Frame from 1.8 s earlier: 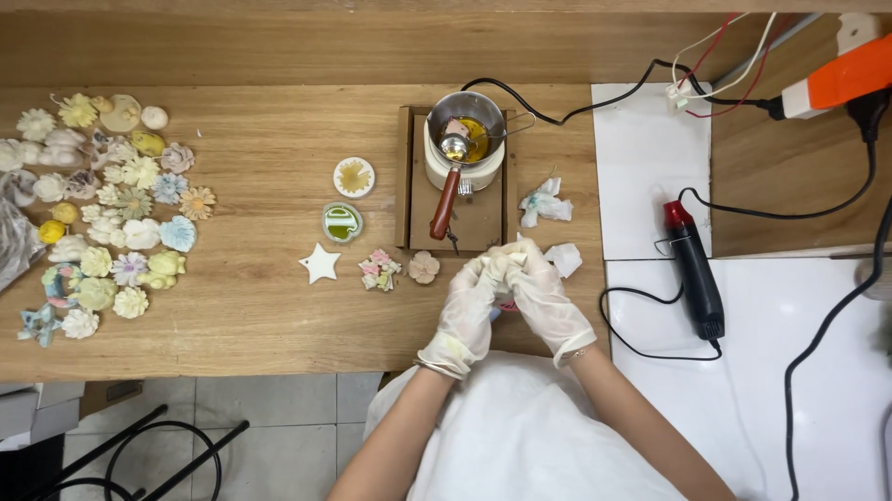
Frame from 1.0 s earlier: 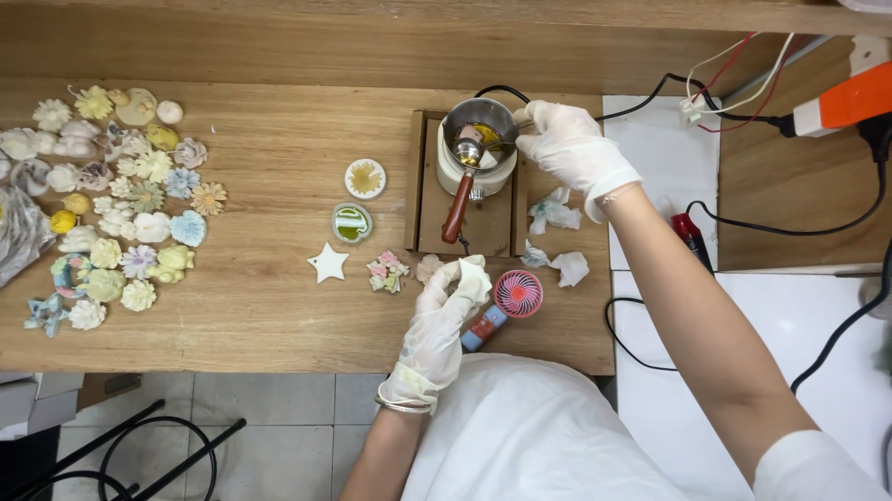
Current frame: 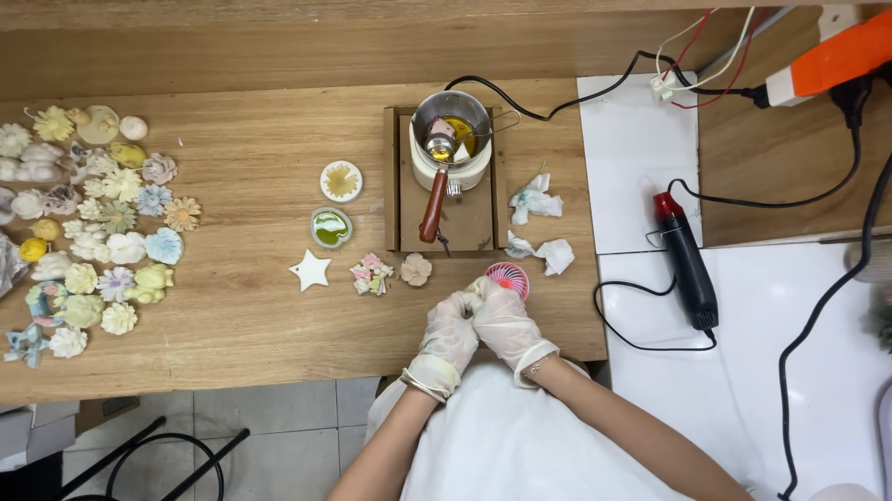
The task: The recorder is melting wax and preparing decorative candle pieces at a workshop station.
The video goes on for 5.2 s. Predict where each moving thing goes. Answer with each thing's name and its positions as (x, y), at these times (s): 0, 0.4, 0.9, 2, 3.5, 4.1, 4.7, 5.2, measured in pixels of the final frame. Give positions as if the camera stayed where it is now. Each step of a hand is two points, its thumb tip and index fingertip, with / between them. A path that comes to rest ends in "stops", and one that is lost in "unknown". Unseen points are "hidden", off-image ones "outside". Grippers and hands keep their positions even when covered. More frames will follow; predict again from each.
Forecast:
white wax piece: (474, 296) (474, 301) (473, 292) (497, 273) hidden hidden hidden hidden
left hand: (484, 312)/(480, 308) (483, 320)/(483, 316) (485, 308)/(477, 281) (517, 277)/(505, 281) (539, 217)/(538, 228) (541, 188)/(544, 198) (583, 228)/(564, 245) (585, 246)/(570, 259)
right hand: (470, 293)/(471, 293) (466, 305)/(468, 308) (464, 302)/(463, 301) (487, 281)/(512, 304) (561, 220)/(531, 226) (559, 195)/(530, 193) (565, 202)/(540, 222) (562, 202)/(550, 228)

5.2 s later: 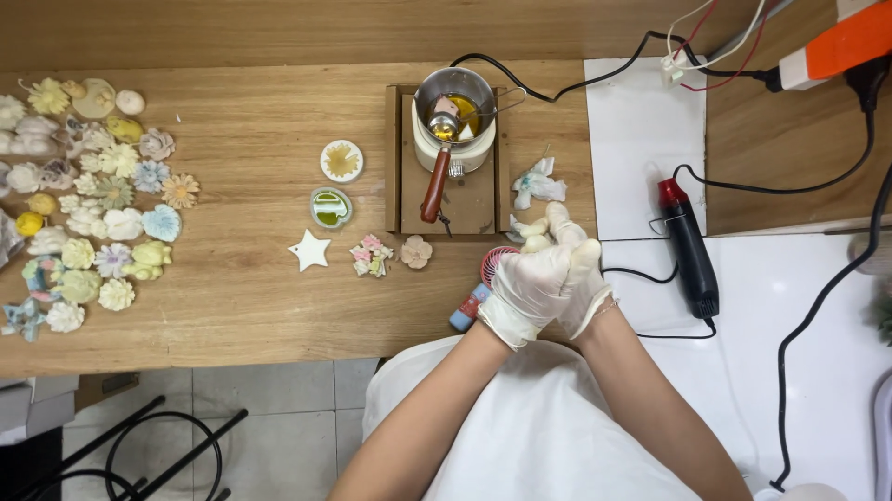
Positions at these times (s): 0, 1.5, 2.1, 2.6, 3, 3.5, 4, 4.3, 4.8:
white wax piece: hidden (404, 292) (394, 312) (389, 318) (408, 306) (393, 319) (379, 324) (367, 327) (361, 331)
metal stirring spoon: (478, 114) (478, 114) (474, 112) (449, 125) (470, 112) (483, 105) (465, 97) (453, 106) (457, 110)
small white wax fragment: hidden (486, 122) (445, 137) hidden hidden hidden hidden hidden hidden
left hand: (585, 247)/(570, 259) (391, 255)/(407, 277) (385, 272)/(393, 301) (389, 280)/(386, 310) (393, 255)/(410, 280) (387, 272)/(399, 286) (369, 276)/(380, 297) (360, 279)/(368, 297) (355, 286)/(364, 292)
right hand: (562, 201)/(549, 228) (509, 102)/(498, 100) (486, 80)/(493, 87) (470, 130)/(450, 110) (482, 121)/(478, 104) (492, 108)/(487, 91) (484, 106)/(467, 86) (476, 115)/(465, 101) (478, 120)/(468, 107)

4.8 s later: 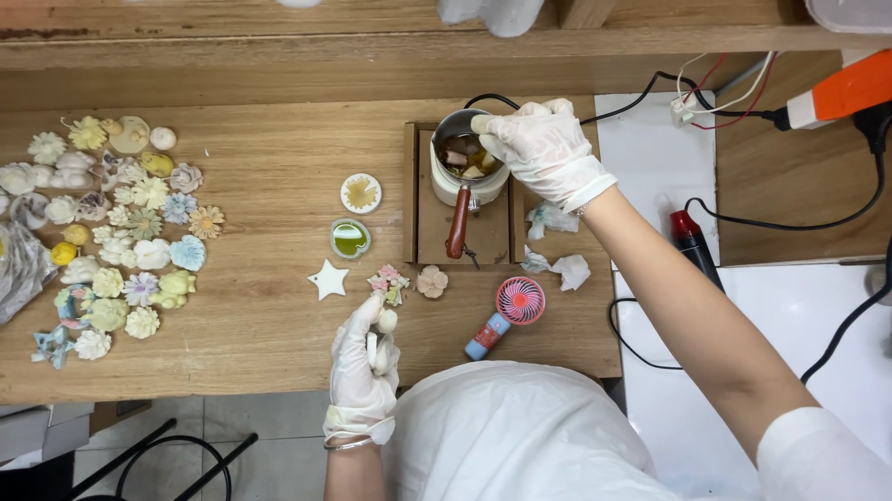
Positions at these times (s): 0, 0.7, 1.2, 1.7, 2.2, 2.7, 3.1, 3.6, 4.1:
white wax piece: (374, 347) (368, 336) (353, 320) (354, 314) (356, 306) (358, 297) stops
metal stirring spoon: (468, 136) (476, 132) (467, 139) (494, 128) (494, 141) (501, 137) (498, 133) (495, 139) (494, 146)
left hand: (369, 303)/(376, 309) (357, 303)/(366, 295) (371, 312)/(351, 297) (376, 305)/(345, 281) (395, 291)/(375, 276) (346, 329)/(347, 346) (330, 327)/(338, 341) (352, 326)/(346, 358) (359, 327)/(351, 357)
right hand: (488, 146)/(479, 134) (492, 140)/(485, 129) (485, 145)/(480, 137) (508, 140)/(507, 127) (509, 162)/(504, 145) (517, 152)/(513, 139) (512, 144)/(515, 141) stops

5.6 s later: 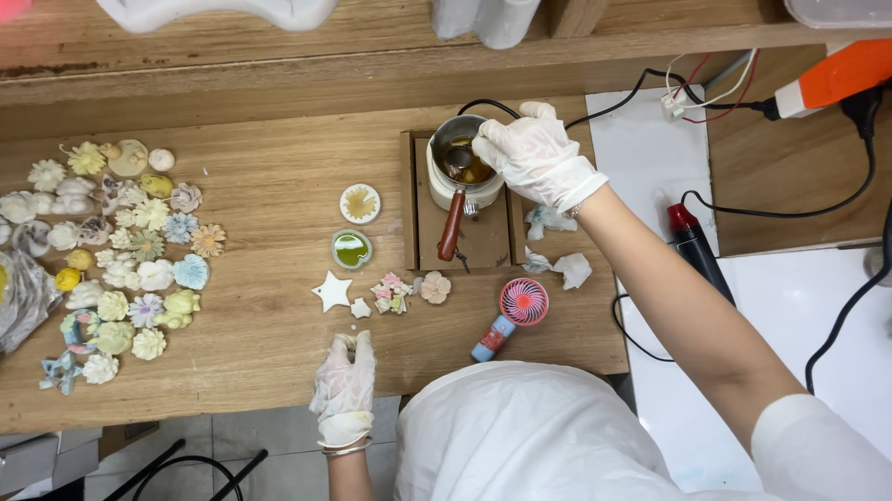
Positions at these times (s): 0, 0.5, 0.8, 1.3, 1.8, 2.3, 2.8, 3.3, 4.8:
metal stirring spoon: (467, 150) (456, 148) (455, 149) (456, 143) (452, 148) stops
left hand: (365, 335)/(358, 352) (417, 263)/(398, 252) (458, 210)/(464, 222) (460, 210)/(475, 233) (458, 211)/(472, 234) stops
right hand: (479, 147)/(485, 141) (460, 141)/(468, 135) (459, 143)/(469, 144) (466, 147)/(458, 136) (463, 159)/(452, 146) (463, 154)/(451, 144) (467, 154)/(460, 144) (469, 160)/(453, 153) (474, 160)/(465, 149)

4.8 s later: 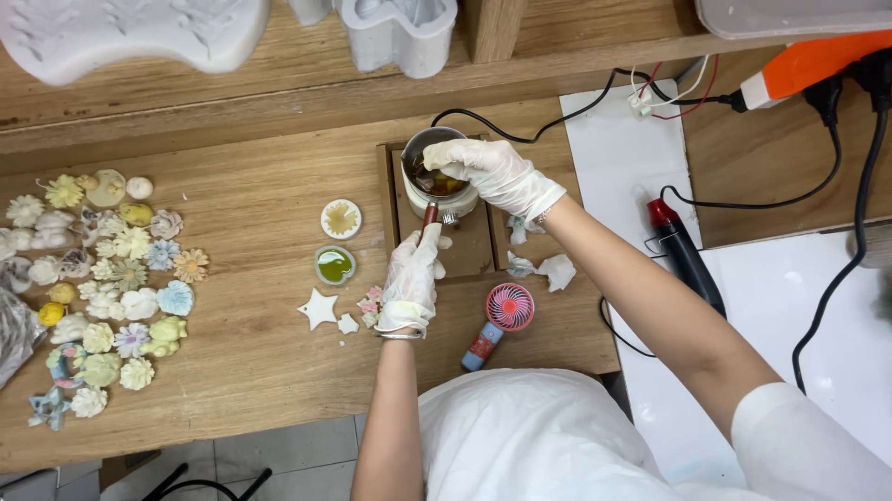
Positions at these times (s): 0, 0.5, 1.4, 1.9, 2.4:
metal stirring spoon: (425, 167) (427, 169) (430, 180) (432, 161) (445, 155)
right hand: (446, 173)/(435, 162) (451, 163)/(435, 160) (448, 178)/(433, 175) (450, 163)/(437, 144) (460, 164)/(449, 144)

